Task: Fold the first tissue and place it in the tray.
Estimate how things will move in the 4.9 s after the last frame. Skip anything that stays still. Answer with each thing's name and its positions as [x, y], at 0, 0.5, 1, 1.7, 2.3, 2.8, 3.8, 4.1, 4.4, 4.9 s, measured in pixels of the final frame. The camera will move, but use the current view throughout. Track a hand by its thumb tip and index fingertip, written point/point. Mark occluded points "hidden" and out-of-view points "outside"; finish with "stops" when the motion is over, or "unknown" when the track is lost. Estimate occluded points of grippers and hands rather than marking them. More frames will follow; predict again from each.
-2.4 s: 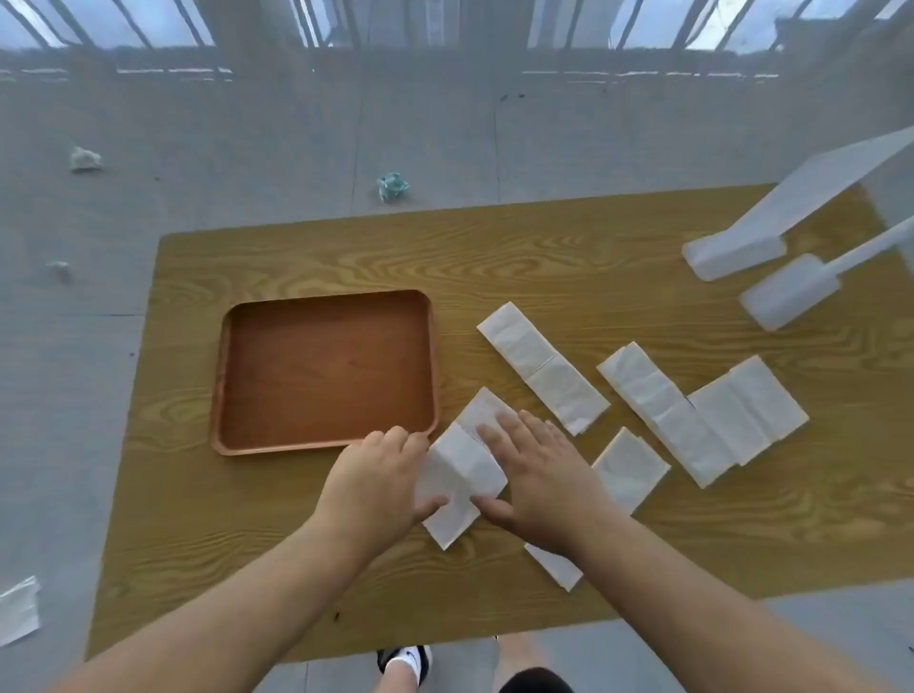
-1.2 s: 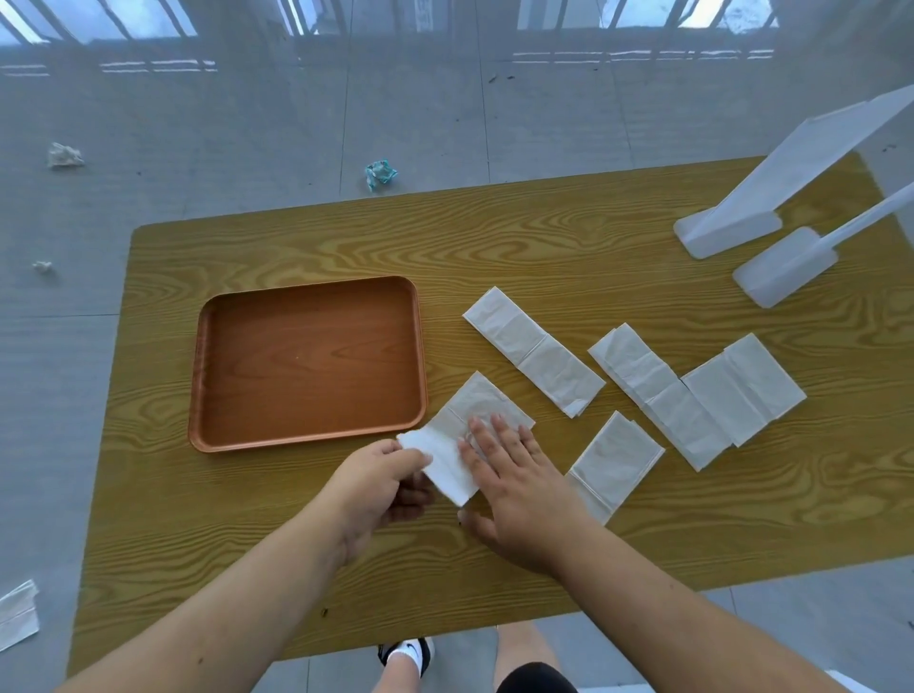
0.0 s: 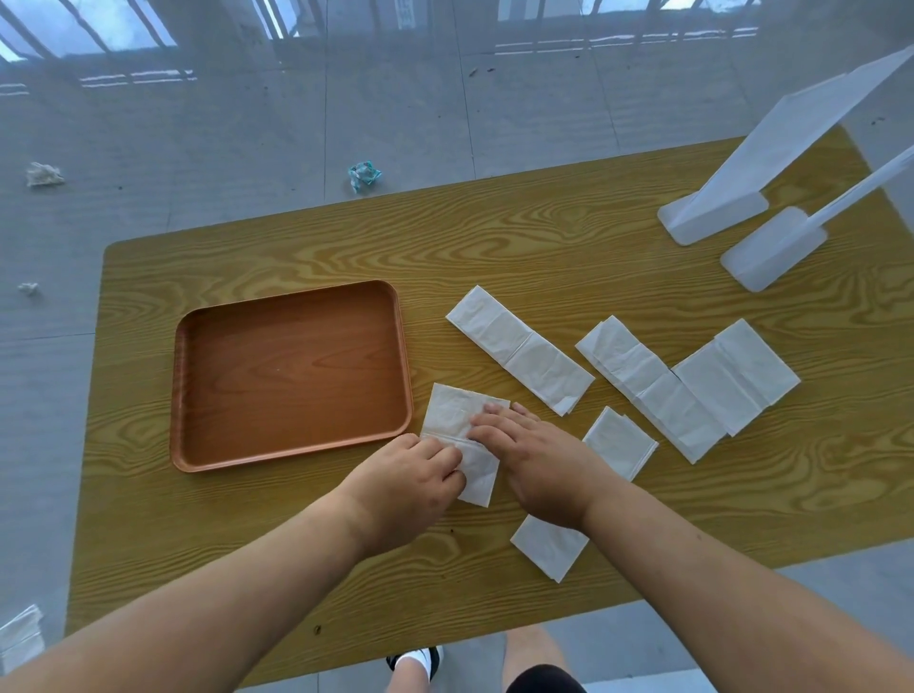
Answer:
white paper tissue: [463, 443] [463, 445] [463, 445] [466, 386] [465, 384] [459, 361] [307, 370] [283, 373] stops
white paper tissue: [520, 350] [520, 350] [520, 350] [520, 350] [527, 348] [529, 372] [502, 359] [502, 359] [502, 359] [509, 368]
left hand: [445, 491]/[439, 488] [455, 515]/[455, 467] [456, 486]/[452, 482] [453, 445]/[455, 407] [466, 453]/[461, 400] [453, 382]/[447, 386] [281, 362]/[289, 377] [259, 365]/[251, 385] [264, 365]/[242, 385] [378, 433]/[390, 379]
right hand: [509, 448]/[467, 419] [504, 461]/[472, 417] [488, 483]/[475, 426] [497, 463]/[479, 413] [537, 428]/[539, 375] [510, 426]/[510, 400] [336, 359]/[341, 365] [317, 356]/[327, 369] [320, 354]/[331, 366] [476, 415]/[499, 367]

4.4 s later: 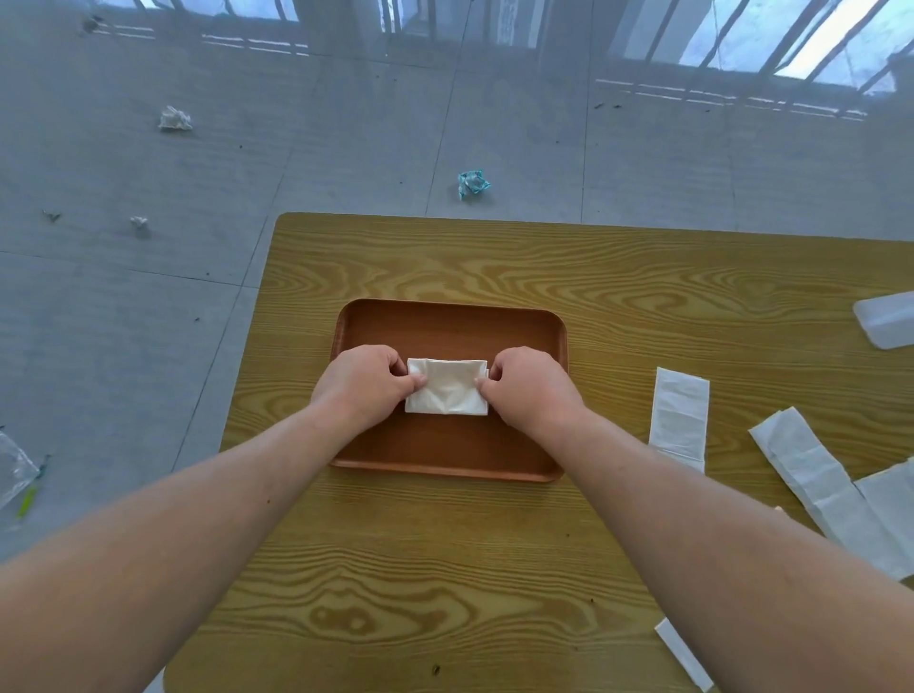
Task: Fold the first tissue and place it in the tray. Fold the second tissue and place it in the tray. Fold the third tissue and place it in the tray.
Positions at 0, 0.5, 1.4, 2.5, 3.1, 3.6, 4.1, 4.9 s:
white paper tissue: [678, 429] [686, 441] [668, 455] [703, 492] [650, 412] [456, 373] [450, 386] [466, 392]
white paper tissue: [684, 653] [684, 653] [684, 653] [684, 653] [684, 653] [684, 653] [684, 653] [746, 606]
left hand: [424, 372]/[400, 388] [543, 478]/[559, 422] [627, 415]/[607, 362] [676, 460]/[675, 453] [646, 413]/[634, 371] [430, 366]/[425, 379] [425, 375]/[402, 390] [669, 484]/[681, 418]
right hand: [485, 376]/[495, 391] [638, 482]/[668, 435] [677, 549]/[653, 510] [687, 562]/[685, 495] [661, 424]/[635, 412] [494, 375]/[493, 389] [489, 379]/[496, 396] [760, 552]/[762, 543]

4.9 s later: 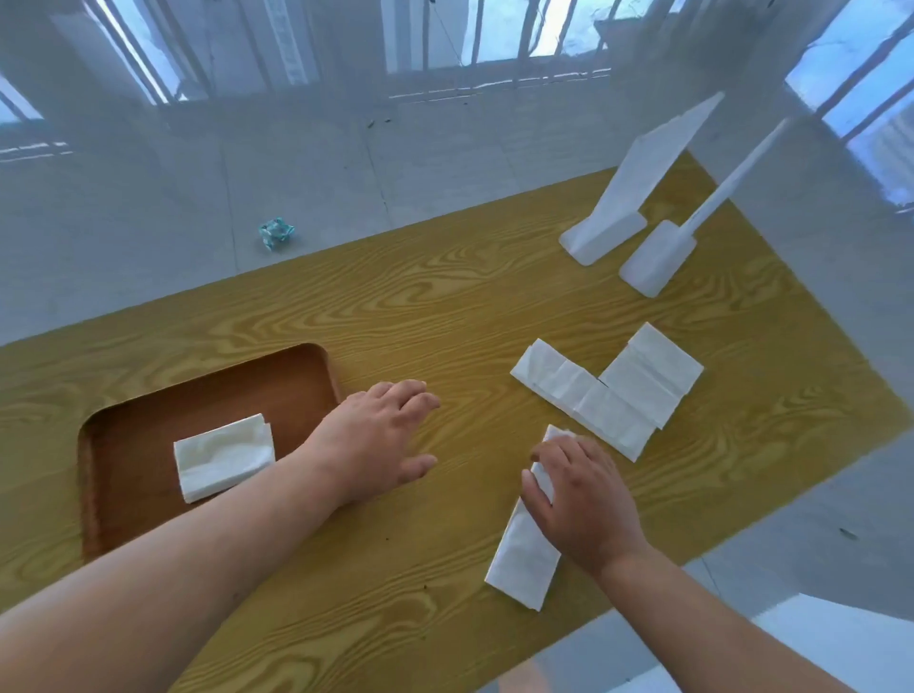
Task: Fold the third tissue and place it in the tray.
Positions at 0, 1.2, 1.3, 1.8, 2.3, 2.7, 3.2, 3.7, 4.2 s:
white paper tissue: [540, 522] [454, 404] [456, 405] [493, 412] [496, 418] [484, 400] [259, 426] [213, 454] [234, 452]
left hand: [439, 454]/[438, 390] [416, 400]/[385, 362] [415, 400]/[390, 374] [493, 381]/[475, 369] [474, 411]/[467, 399] [473, 402]/[470, 377] [232, 426]/[237, 424] [198, 451]/[175, 477] [261, 421]/[248, 420]
right hand: [529, 473]/[536, 463] [472, 473]/[478, 415] [475, 473]/[480, 416] [519, 443]/[519, 405] [501, 468]/[492, 416] [490, 384]/[490, 384] [297, 426]/[283, 427] [254, 437]/[272, 445] [347, 404]/[360, 385]

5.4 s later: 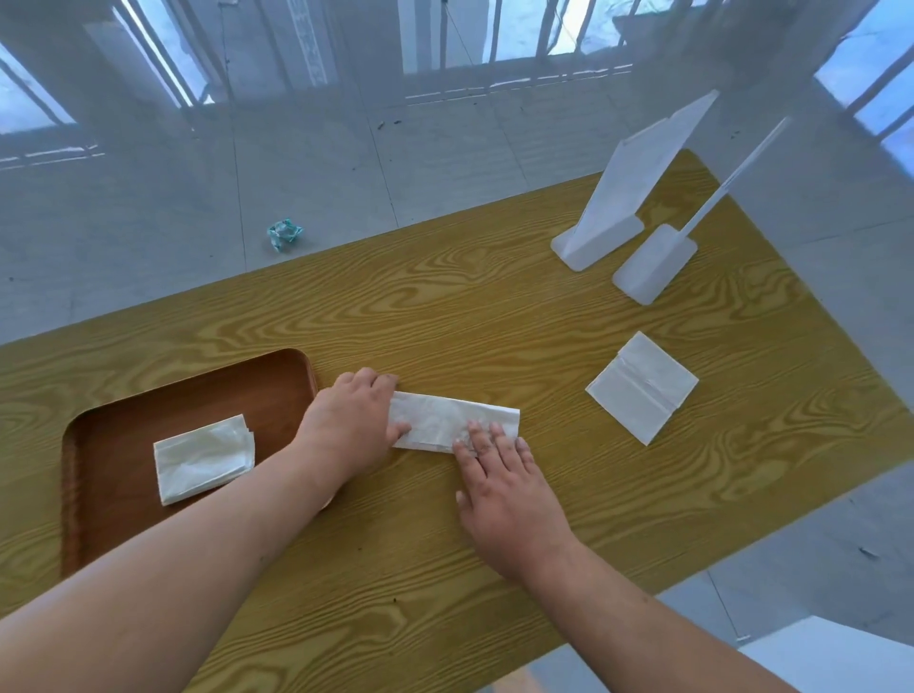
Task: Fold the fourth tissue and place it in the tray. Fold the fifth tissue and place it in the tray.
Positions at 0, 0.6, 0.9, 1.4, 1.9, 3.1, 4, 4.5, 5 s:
white paper tissue: [440, 423] [478, 431] [478, 431] [492, 424] [359, 413] [205, 458] stops
white paper tissue: [643, 387] [643, 387] [643, 387] [643, 387] [643, 387] [643, 387] [444, 413] [419, 431] [426, 438]
left hand: [410, 418]/[392, 373] [465, 384]/[448, 378] [478, 430]/[445, 397] [484, 423]/[474, 386] [319, 410]/[316, 408] [272, 421]/[263, 411] [431, 429]/[441, 404] [414, 427]/[386, 398] [413, 413]/[405, 411]
right hand: [460, 485]/[461, 431] [490, 474]/[490, 423] [517, 474]/[504, 423] [511, 447]/[530, 392] [364, 419]/[354, 414] [342, 408]/[356, 409] [450, 461]/[429, 421] [451, 475]/[431, 441] [453, 474]/[433, 440]

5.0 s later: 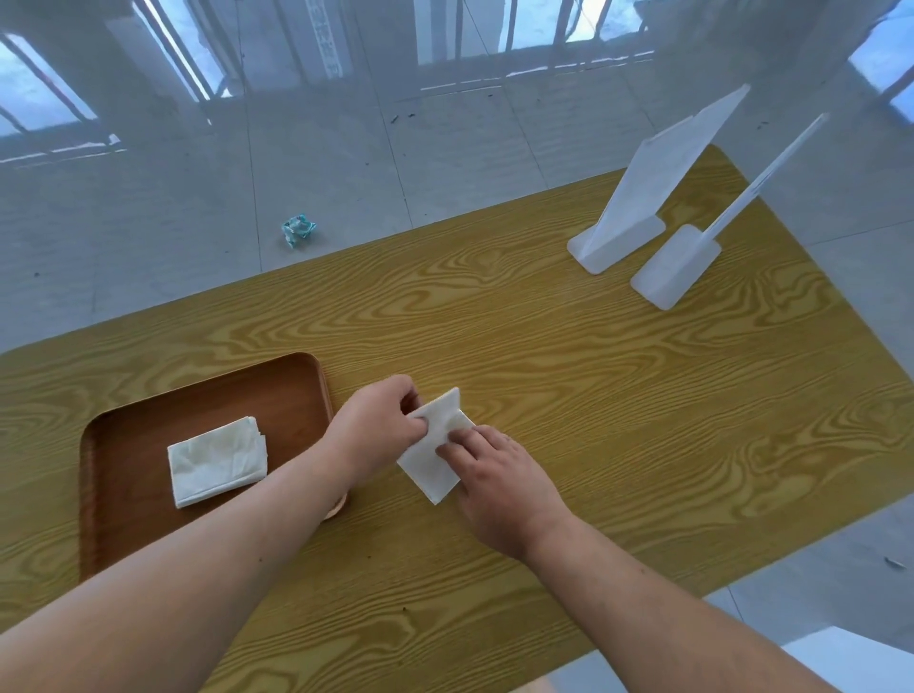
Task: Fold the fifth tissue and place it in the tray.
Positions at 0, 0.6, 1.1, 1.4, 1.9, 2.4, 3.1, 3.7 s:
white paper tissue: [437, 444] [449, 462] [446, 444] [438, 463] [440, 472] [402, 437] [211, 464] [221, 460]
left hand: [424, 421]/[415, 419] [444, 448]/[423, 437] [460, 470]/[434, 418] [427, 452]/[421, 424] [437, 469]/[420, 440] [384, 441]/[378, 412] [168, 459]/[161, 493] [182, 459]/[157, 489]
right hand: [463, 484]/[444, 448] [476, 490]/[451, 437] [478, 464]/[480, 461] [469, 460]/[468, 448] [464, 488]/[466, 479] [420, 426]/[419, 406] [231, 455]/[244, 473] [241, 449]/[255, 466]

